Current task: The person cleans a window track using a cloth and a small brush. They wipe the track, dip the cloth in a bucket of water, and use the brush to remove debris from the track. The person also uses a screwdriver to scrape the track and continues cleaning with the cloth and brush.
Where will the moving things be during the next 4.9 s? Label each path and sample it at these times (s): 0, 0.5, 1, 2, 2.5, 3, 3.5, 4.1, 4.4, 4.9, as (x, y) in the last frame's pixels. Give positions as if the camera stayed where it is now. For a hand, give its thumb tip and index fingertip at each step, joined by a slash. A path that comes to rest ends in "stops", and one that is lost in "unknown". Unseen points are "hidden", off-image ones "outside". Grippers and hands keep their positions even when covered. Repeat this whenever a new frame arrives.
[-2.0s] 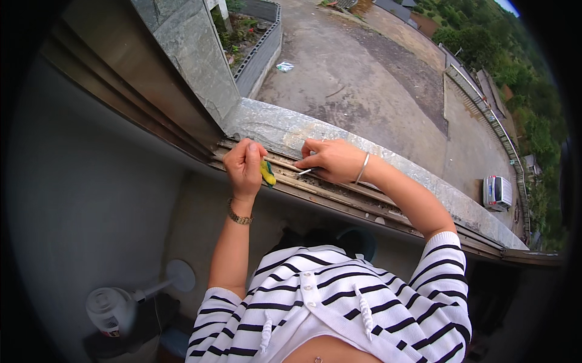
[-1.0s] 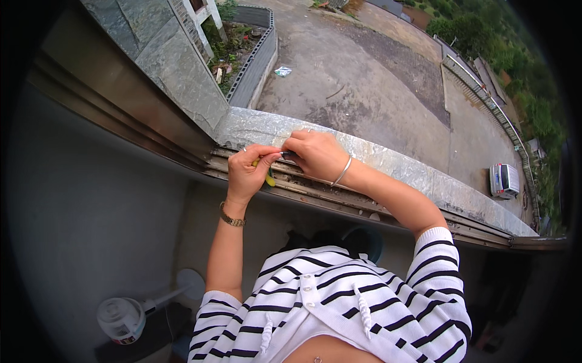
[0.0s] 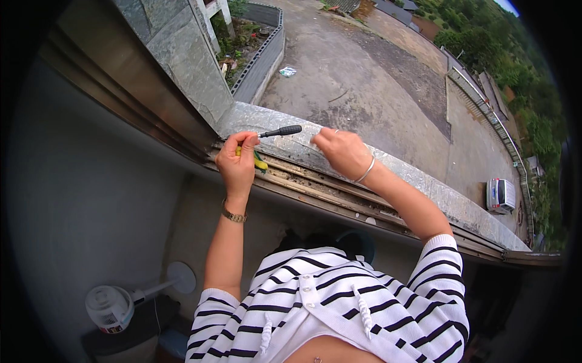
black-handled screwdriver: (278, 132) (277, 133) (279, 134) (282, 150) (326, 175) (323, 175) (325, 175) (329, 174) (332, 174) (335, 172)
yellow and green sponge cloth: (256, 161) (256, 162) (256, 162) (259, 175) (305, 193) (303, 193) (303, 192) (307, 192) (309, 192) (313, 192)
left hand: (253, 135)/(253, 135) (253, 135)/(252, 135) (252, 135)/(251, 135) (257, 150)/(255, 147) (304, 170)/(304, 169) (301, 170)/(302, 168) (302, 169)/(303, 168) (308, 170)/(307, 168) (311, 170)/(310, 168) (314, 168)/(313, 167)
right hand: (329, 151)/(317, 144) (306, 186)/(302, 182) (336, 168)/(323, 162) (447, 179)/(445, 169) (449, 239)/(453, 239) (454, 242)/(453, 249) (449, 234)/(445, 242) (409, 229)/(408, 227) (399, 222)/(399, 219) (388, 215)/(383, 210)

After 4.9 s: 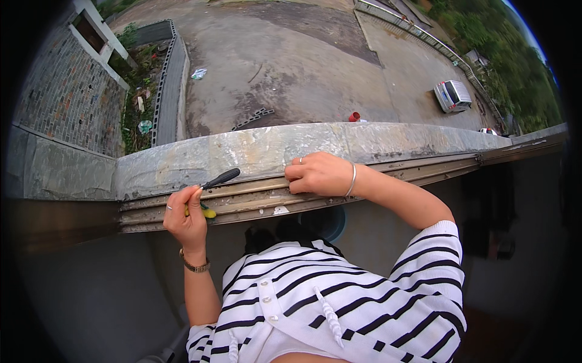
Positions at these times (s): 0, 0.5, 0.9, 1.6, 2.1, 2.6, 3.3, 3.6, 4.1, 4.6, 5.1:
right hand: (304, 190)/(296, 188) (305, 134)/(290, 131) (298, 193)/(279, 197) (302, 161)/(279, 162) (290, 188)/(285, 186) (295, 192)/(275, 193) (312, 121)/(297, 114) (295, 193)/(287, 191) (299, 151)/(272, 152) (283, 194)/(272, 195) (292, 145)/(264, 144)

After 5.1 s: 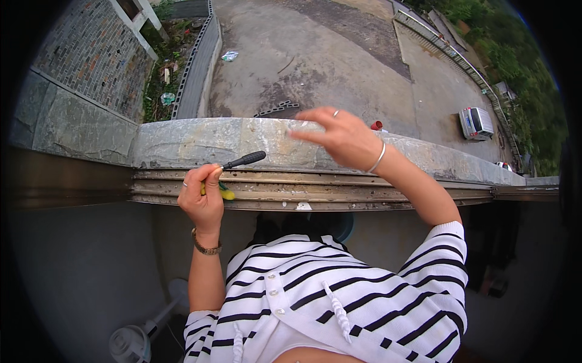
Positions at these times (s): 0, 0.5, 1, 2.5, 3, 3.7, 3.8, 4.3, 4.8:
black-handled screwdriver: (242, 161) (239, 160) (230, 157) (225, 157) (220, 157) (210, 159) (209, 159) (210, 160) (216, 164)
yellow and green sponge cloth: (226, 192) (225, 190) (220, 188) (216, 188) (212, 189) (205, 189) stops
left hand: (217, 167)/(213, 167) (212, 165)/(211, 165) (202, 165)/(201, 165) (195, 167)/(195, 166) (190, 169)/(191, 168) (179, 174)/(181, 173) (179, 174)/(181, 173) (177, 174)/(180, 175) (182, 173)/(184, 171)
right hand: (326, 143)/(299, 137) (290, 188)/(282, 188) (290, 179)/(271, 182) (296, 145)/(293, 142) (286, 191)/(272, 186) (238, 174)/(239, 169) (239, 173)/(239, 167) (232, 165)/(213, 158) (339, 137)/(338, 126)

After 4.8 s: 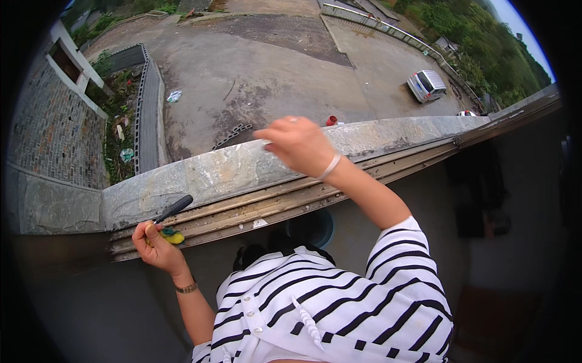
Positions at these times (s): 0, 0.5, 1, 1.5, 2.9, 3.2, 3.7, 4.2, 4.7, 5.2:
black-handled screwdriver: (173, 210) (172, 214) (175, 216) (181, 214) (233, 210) (233, 210) (232, 210) (241, 215) (404, 170) (439, 166)
yellow and green sponge cloth: (172, 236) (171, 238) (172, 239) (175, 239) (221, 232) (222, 232) (220, 232) (227, 235) (267, 226) (267, 227)
left hand: (146, 226)/(148, 224) (146, 226)/(148, 224) (146, 228)/(148, 226) (153, 227)/(154, 225) (203, 214)/(204, 213) (202, 215)/(203, 214) (201, 214)/(202, 214) (211, 216)/(210, 217) (263, 205)/(259, 201) (263, 205)/(261, 204)
right hand: (272, 149)/(267, 140) (369, 179)/(365, 178) (369, 177)/(362, 178) (373, 191)/(371, 192) (429, 164)/(431, 162) (433, 146)/(433, 146) (428, 164)/(429, 160) (309, 194)/(290, 149) (397, 173)/(402, 168) (435, 164)/(440, 165)

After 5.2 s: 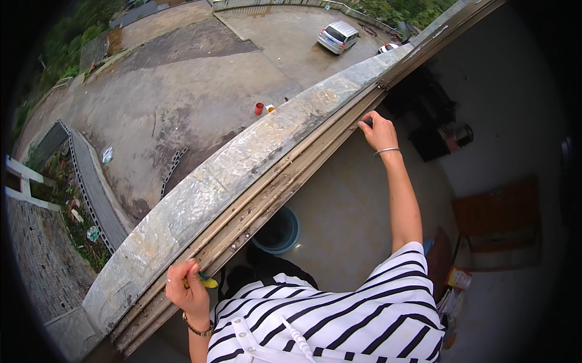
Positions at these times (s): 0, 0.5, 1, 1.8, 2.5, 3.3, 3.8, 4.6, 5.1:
black-handled screwdriver: (366, 122) (355, 128) (331, 144) (307, 158) (275, 198) (223, 273) (182, 265) stops
yellow and green sponge cloth: (207, 281) (207, 281) (207, 281) (207, 285) (203, 286) (212, 288) (197, 286) stops
left hand: (193, 263)/(191, 263) (192, 262)/(190, 263) (192, 262)/(190, 260) (195, 263)/(192, 264) (190, 265)/(187, 267) (204, 269)/(204, 261) (179, 265)/(183, 258) (173, 265)/(177, 258) (175, 265)/(176, 258)
right hand: (361, 123)/(367, 121) (346, 130)/(352, 128) (322, 146)/(327, 145) (294, 162)/(298, 163) (265, 206)/(268, 206) (238, 262)/(224, 246) (240, 208)/(239, 204) (208, 180)/(196, 183) (251, 208)/(249, 206)

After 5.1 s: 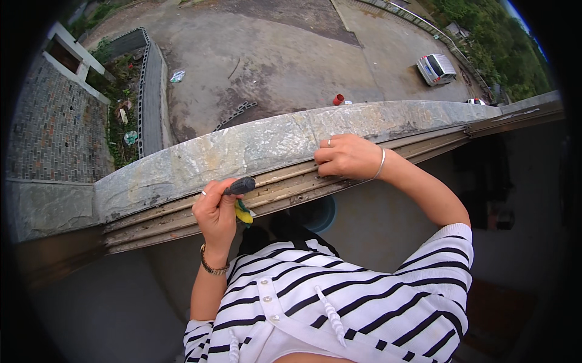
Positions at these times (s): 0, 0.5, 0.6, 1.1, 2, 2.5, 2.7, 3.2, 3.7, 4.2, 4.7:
black-handled screwdriver: (237, 187) (174, 226) (169, 223) (174, 221) (177, 215) (172, 247) (123, 275) (126, 295) (116, 289) (109, 270) (113, 234)
yellow and green sponge cloth: (243, 212) (214, 228) (204, 225) (195, 223) (194, 221) (186, 240) (151, 255) (137, 276) (129, 273) (123, 255) (126, 237)
left hand: (235, 185)/(238, 180) (192, 208)/(198, 198) (181, 208)/(187, 198) (173, 206)/(176, 199) (173, 205)/(177, 198) (161, 228)/(165, 219) (125, 256)/(128, 244) (118, 279)/(121, 269) (110, 274)/(114, 264) (104, 253)/(108, 244) (108, 230)/(109, 224)
right hand: (329, 173)/(329, 170) (259, 209)/(251, 211) (259, 212)/(248, 215) (254, 126)/(227, 121) (244, 165)/(217, 166) (195, 151)/(173, 153) (166, 191)/(150, 202) (155, 217)/(148, 225) (129, 242)/(122, 246) (165, 222)/(155, 229) (178, 218)/(165, 219)

